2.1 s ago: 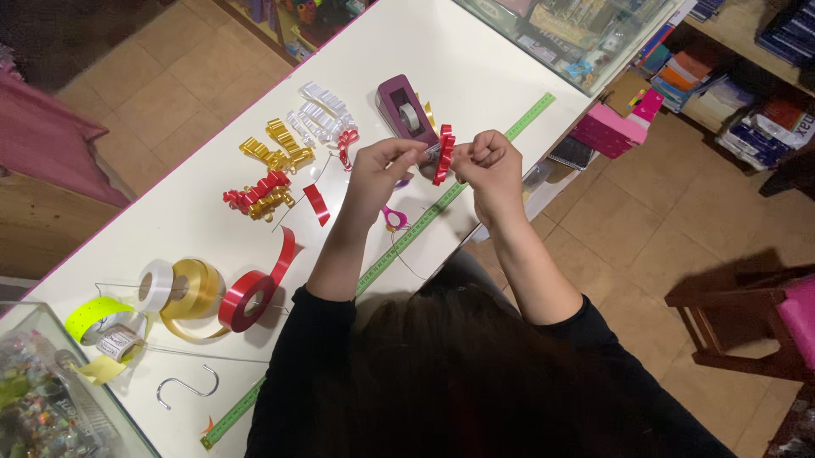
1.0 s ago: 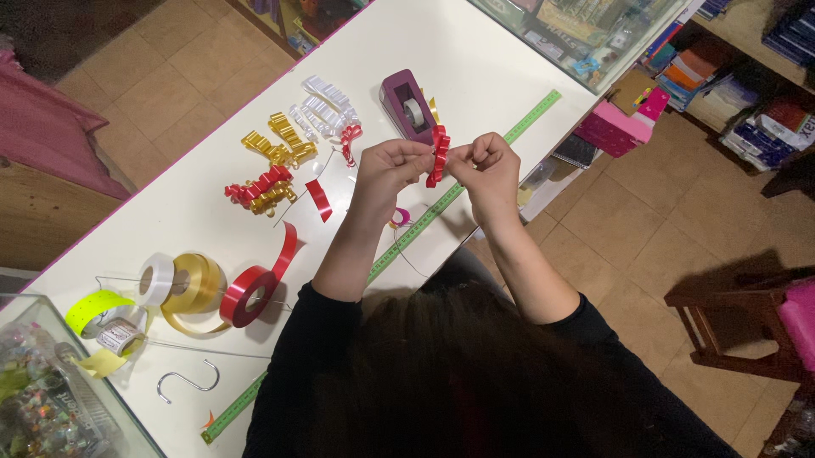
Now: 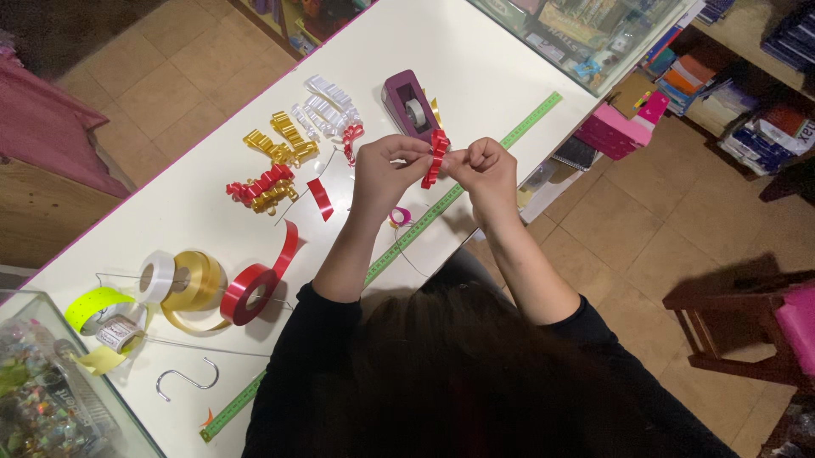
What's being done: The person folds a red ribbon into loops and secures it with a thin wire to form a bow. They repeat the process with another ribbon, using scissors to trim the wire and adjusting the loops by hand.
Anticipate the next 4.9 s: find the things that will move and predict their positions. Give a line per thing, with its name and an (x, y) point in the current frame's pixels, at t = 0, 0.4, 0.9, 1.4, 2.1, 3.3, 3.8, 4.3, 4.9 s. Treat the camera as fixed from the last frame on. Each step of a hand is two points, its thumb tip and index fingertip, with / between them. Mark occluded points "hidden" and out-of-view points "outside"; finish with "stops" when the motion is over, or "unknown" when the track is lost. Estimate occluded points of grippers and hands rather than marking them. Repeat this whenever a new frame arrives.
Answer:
right hand: (436, 161)/(470, 158) (435, 163)/(462, 153) (438, 167)/(461, 148) (440, 169)/(452, 142) (459, 156)/(468, 138) (441, 171)/(435, 150) (433, 150)/(447, 143) (429, 156)/(444, 147) (426, 155)/(452, 151)

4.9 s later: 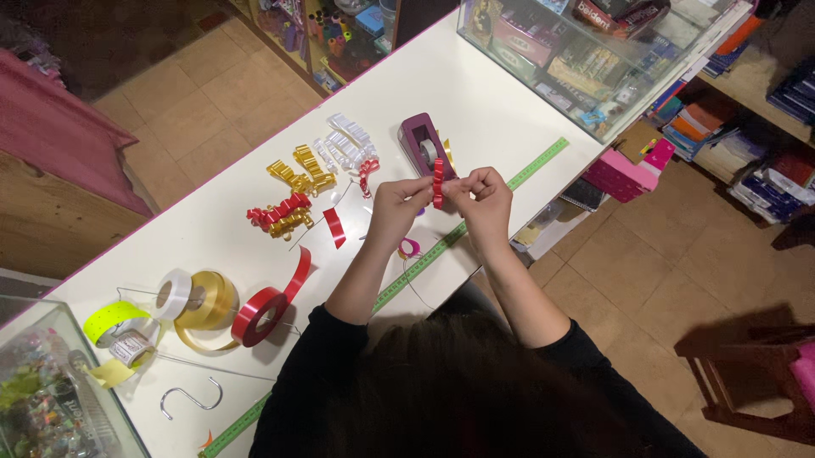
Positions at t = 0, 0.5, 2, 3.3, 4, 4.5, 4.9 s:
right hand: (441, 185)/(466, 183) (440, 186)/(455, 179) (436, 190)/(441, 182) (429, 191)/(442, 173) (432, 195)/(441, 176) (430, 204)/(439, 185) (427, 200)/(438, 187)

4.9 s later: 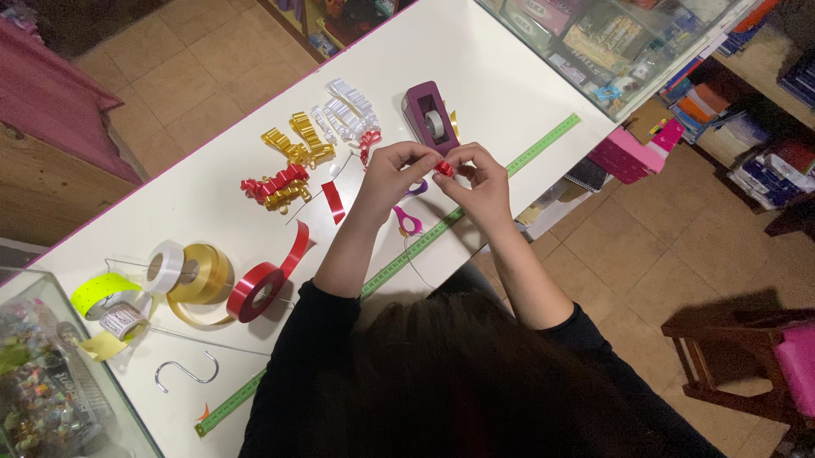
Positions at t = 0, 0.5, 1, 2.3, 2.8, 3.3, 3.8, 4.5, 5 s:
red looped ribbon bow: (444, 168) (439, 168) (438, 165) (450, 176) (444, 181) (413, 174) (415, 177) stops
left hand: (438, 156)/(440, 154) (437, 156)/(437, 156) (439, 159)/(443, 151) (446, 174)/(444, 154) (442, 188)/(438, 169) (415, 178)/(409, 171) (416, 182)/(408, 166) (413, 179)/(412, 166) (420, 183)/(415, 167)
right hand: (433, 178)/(445, 164) (430, 176)/(441, 164) (432, 173)/(444, 158) (447, 161)/(457, 155) (446, 157)/(452, 157) (419, 179)/(421, 169) (418, 184)/(416, 168) (423, 184)/(419, 169) (431, 179)/(424, 165)

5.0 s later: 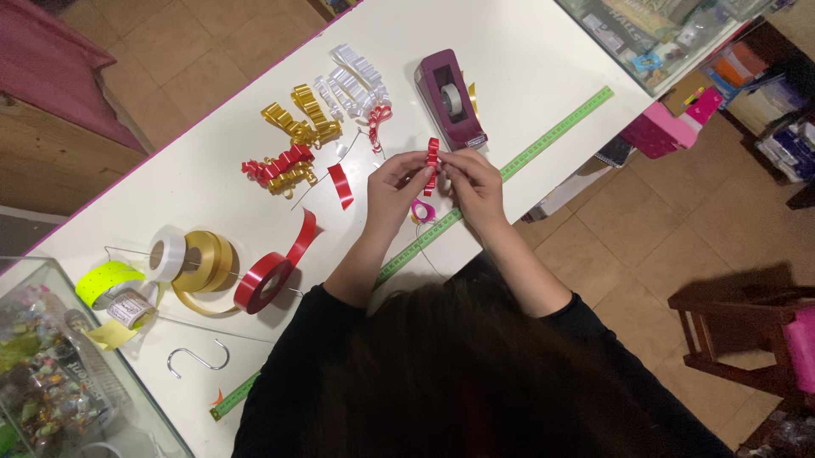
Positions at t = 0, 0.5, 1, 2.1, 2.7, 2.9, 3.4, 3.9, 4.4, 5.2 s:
red looped ribbon bow: (432, 165) (431, 170) (431, 165) (425, 163) (426, 163) (416, 159) (416, 160) (416, 159) (425, 167) (429, 172)
left hand: (433, 169)/(429, 152) (429, 167)/(428, 152) (429, 171)/(427, 153) (424, 166)/(422, 151) (426, 165)/(423, 152) (413, 160)/(408, 147) (410, 161)/(406, 147) (409, 159)/(406, 145) (419, 166)/(417, 155) (429, 170)/(427, 161)
right hand: (445, 165)/(439, 151) (438, 167)/(435, 153) (426, 184)/(436, 153) (422, 188)/(433, 155) (425, 184)/(433, 155) (417, 192)/(427, 155) (419, 189)/(429, 153) (431, 178)/(431, 158) (431, 186)/(435, 162) (435, 185)/(437, 176)

